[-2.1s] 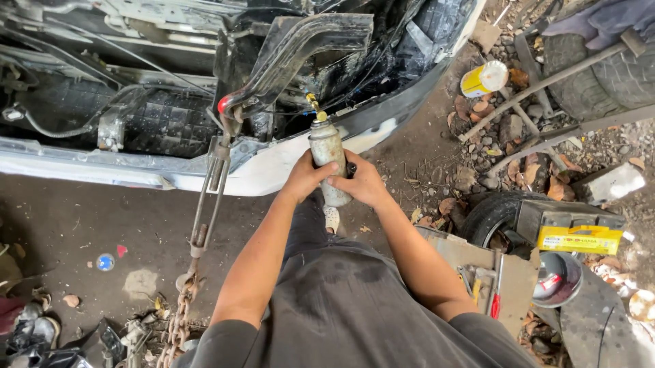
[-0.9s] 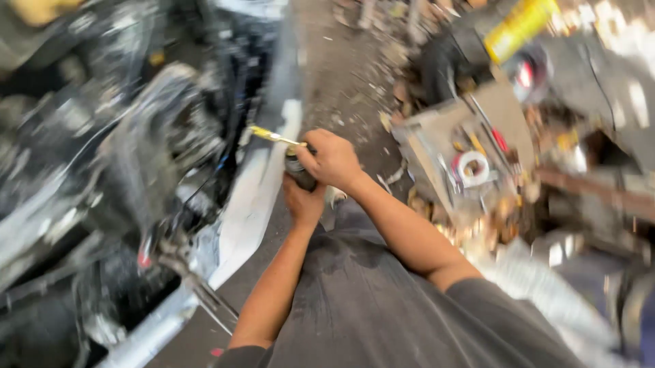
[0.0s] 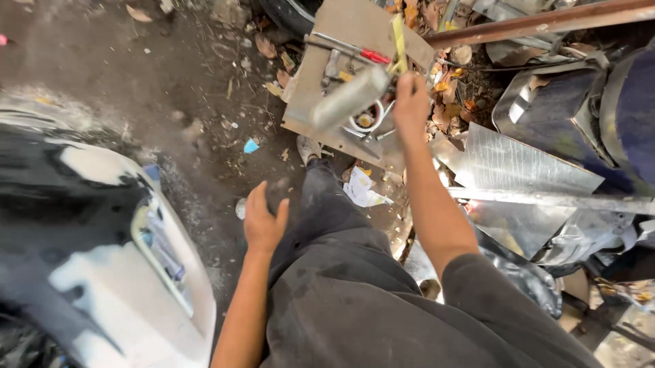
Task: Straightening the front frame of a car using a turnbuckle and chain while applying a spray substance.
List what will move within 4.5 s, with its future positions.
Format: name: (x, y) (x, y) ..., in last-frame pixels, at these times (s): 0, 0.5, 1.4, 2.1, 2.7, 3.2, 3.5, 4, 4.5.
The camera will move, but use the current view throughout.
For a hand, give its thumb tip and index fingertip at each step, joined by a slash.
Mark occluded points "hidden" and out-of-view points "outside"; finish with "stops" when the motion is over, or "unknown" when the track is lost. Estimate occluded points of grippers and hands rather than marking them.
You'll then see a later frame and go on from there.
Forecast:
gas canister with brass torch nozzle: (351, 97) (370, 8) (351, 26) (351, 26) (351, 26) (351, 26) (351, 26) (351, 26) hidden
long steel bar: (336, 48) (336, 48) (336, 48) (330, 46) (346, 43) (323, 51) (271, 105) (279, 153) (204, 300)
left hand: (285, 200)/(262, 182) (290, 177)/(277, 168) (303, 156)/(293, 146) (306, 159)/(295, 150) (312, 146)/(301, 136) (309, 101)/(303, 97) (274, 147)/(267, 148) (279, 167)/(275, 170) (217, 290)/(203, 302)
right hand: (405, 72)/(399, 80) outside (330, 75)/(330, 65) (334, 56)/(334, 40) (350, 34)/(349, 18) (331, 64)/(324, 51) (349, 125)/(349, 113) (298, 98)/(286, 78) (211, 278)/(192, 281)

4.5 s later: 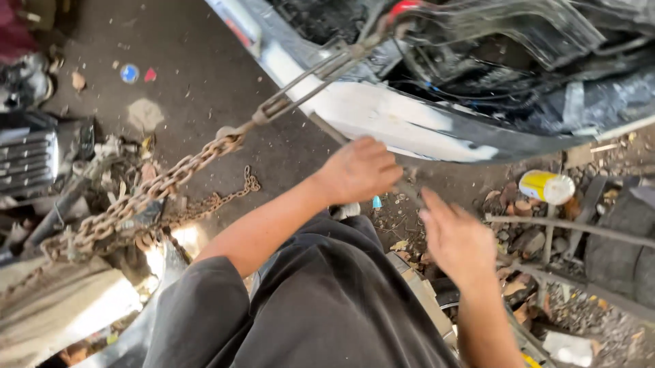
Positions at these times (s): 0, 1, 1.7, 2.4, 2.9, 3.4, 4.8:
long steel bar: (394, 179) (315, 95) (251, 32) (247, 39) (269, 58) (258, 73) (273, 35)
steel turnbuckle with hook: (305, 87) (312, 68) (312, 72) (299, 94) (296, 97) (286, 96) (307, 79)
left hand: (391, 191)/(391, 176) (285, 101)/(272, 88) (279, 99)/(264, 97) (273, 115)/(261, 109) (275, 113)/(263, 108) (348, 132)/(333, 129) outside
right hand: (424, 213)/(426, 191) (347, 154)/(355, 144) (269, 89)/(251, 56) outside (250, 44)/(262, 47) (236, 53)/(263, 65) (307, 116)/(312, 132)

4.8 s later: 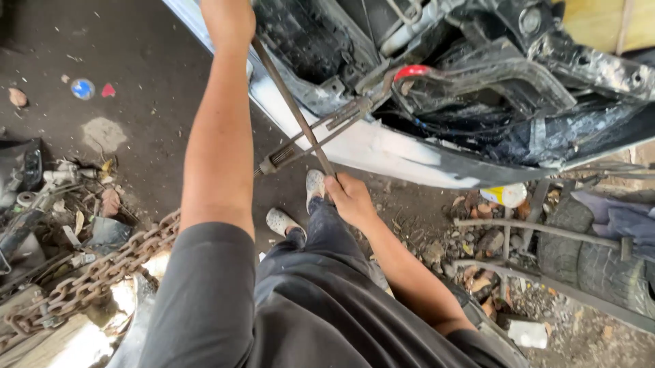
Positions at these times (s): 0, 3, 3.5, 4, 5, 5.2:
long steel bar: (290, 102) (350, 227) (370, 264) (353, 237) (241, 73) (246, 121)
steel turnbuckle with hook: (315, 135) (373, 186) (366, 183) (356, 178) (318, 148) (319, 150)
right hand: (328, 179)/(331, 192) (356, 248)/(351, 248) (378, 287)/(377, 266) (393, 270)/(374, 252) outside (171, 13)/(185, 21)

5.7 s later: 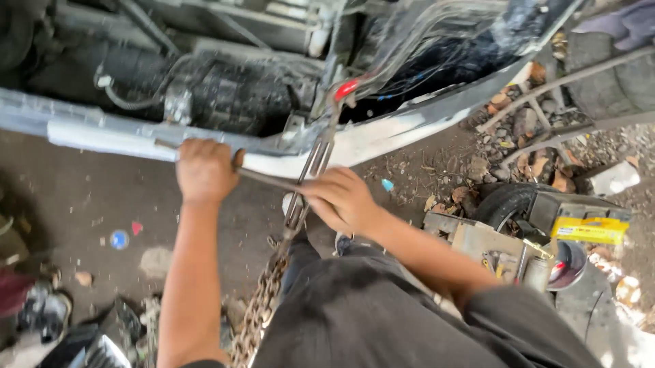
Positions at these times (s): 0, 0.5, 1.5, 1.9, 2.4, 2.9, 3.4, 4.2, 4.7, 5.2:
long steel bar: (256, 175) (299, 191) (410, 211) (202, 197) (183, 184) (307, 199) (315, 207) (368, 214) (251, 188) (210, 169)
steel turnbuckle with hook: (310, 182) (314, 184) (322, 179) (329, 168) (319, 185) (318, 181) (303, 183) (317, 189) (329, 170) (321, 175)
left hand: (245, 155)/(233, 157) (264, 171)/(255, 183) (323, 220)/(301, 204) (327, 218)/(316, 204) (135, 186)/(130, 178) (219, 148)/(227, 144) (237, 151)/(235, 166) (270, 184)/(290, 191) (314, 252)/(308, 260) (149, 150)/(151, 148)
right hand: (306, 192)/(300, 182) (355, 207)/(352, 195) (573, 273)/(527, 247) (57, 196)/(76, 174) (127, 170)/(121, 152) (371, 216)/(376, 208) (389, 243)/(391, 239) (454, 243)/(425, 244) (133, 186)/(156, 185) (243, 192)/(228, 177)

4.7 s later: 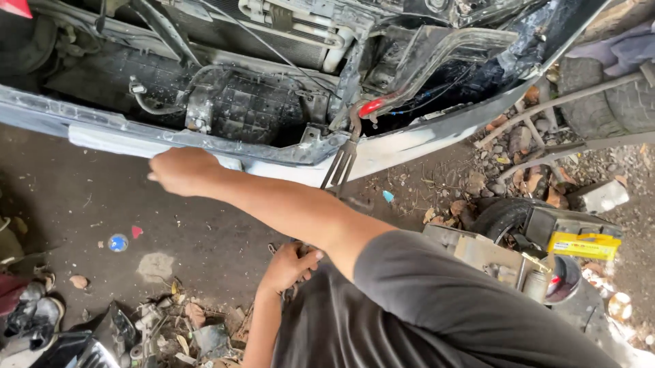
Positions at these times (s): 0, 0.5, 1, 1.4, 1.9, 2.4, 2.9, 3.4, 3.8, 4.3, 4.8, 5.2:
long steel bar: (261, 189) (223, 170) (283, 185) (325, 199) (395, 202) (271, 200) (226, 154) (214, 179) (251, 191) (308, 200) (282, 205) (236, 179)
steel turnbuckle with hook: (338, 174) (330, 179) (324, 201) (327, 189) (332, 169) (344, 160) (336, 168) (305, 196) (305, 195) (300, 187) (322, 182) (325, 162)
left hand: (321, 254)/(314, 262) (164, 150)/(165, 148) (210, 146)/(211, 151) (235, 169)/(235, 172) (305, 186)/(301, 184) (333, 215)/(326, 218) (208, 179)/(205, 164) (136, 143)/(125, 141) (184, 154)/(189, 156) (237, 178)/(244, 184) (294, 201)/(294, 204) (200, 171)/(200, 150)
right hand: (149, 183)/(169, 183) (255, 193)/(241, 177) (355, 238)/(345, 236) (411, 222)/(396, 206) (509, 212)/(489, 236) (212, 207)/(219, 198) (157, 135)/(165, 130) (338, 219)/(338, 200) (335, 220)/(331, 208) (424, 198)/(412, 222) (213, 206)/(243, 209) (196, 122)/(185, 117)

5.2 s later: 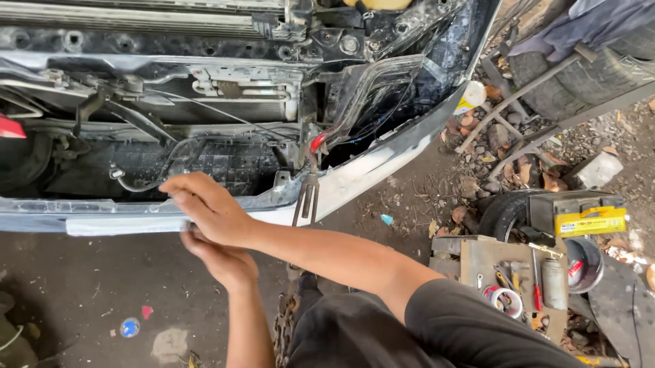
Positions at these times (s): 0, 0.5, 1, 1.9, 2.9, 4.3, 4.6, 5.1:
long steel bar: (225, 240) (258, 231) (290, 228) (331, 250) (201, 240) (323, 255) (342, 254) (220, 265)
steel turnbuckle with hook: (306, 208) (295, 226) (301, 222) (294, 222) (309, 217) (301, 233) (300, 228) (312, 224)
left hand: (192, 239)/(191, 219) (190, 206)/(184, 190) (220, 205)/(220, 190) (274, 207)/(283, 221) (160, 227)/(170, 218) (250, 214)/(247, 226) (268, 209)/(272, 227) (297, 245)/(298, 241)
right hand: (179, 199)/(169, 195) (332, 247)/(329, 227) (350, 261)/(363, 258) (371, 288)/(356, 274) (200, 253)/(190, 227) (404, 271)/(394, 267) (442, 277)/(424, 283) (149, 279)/(137, 268)

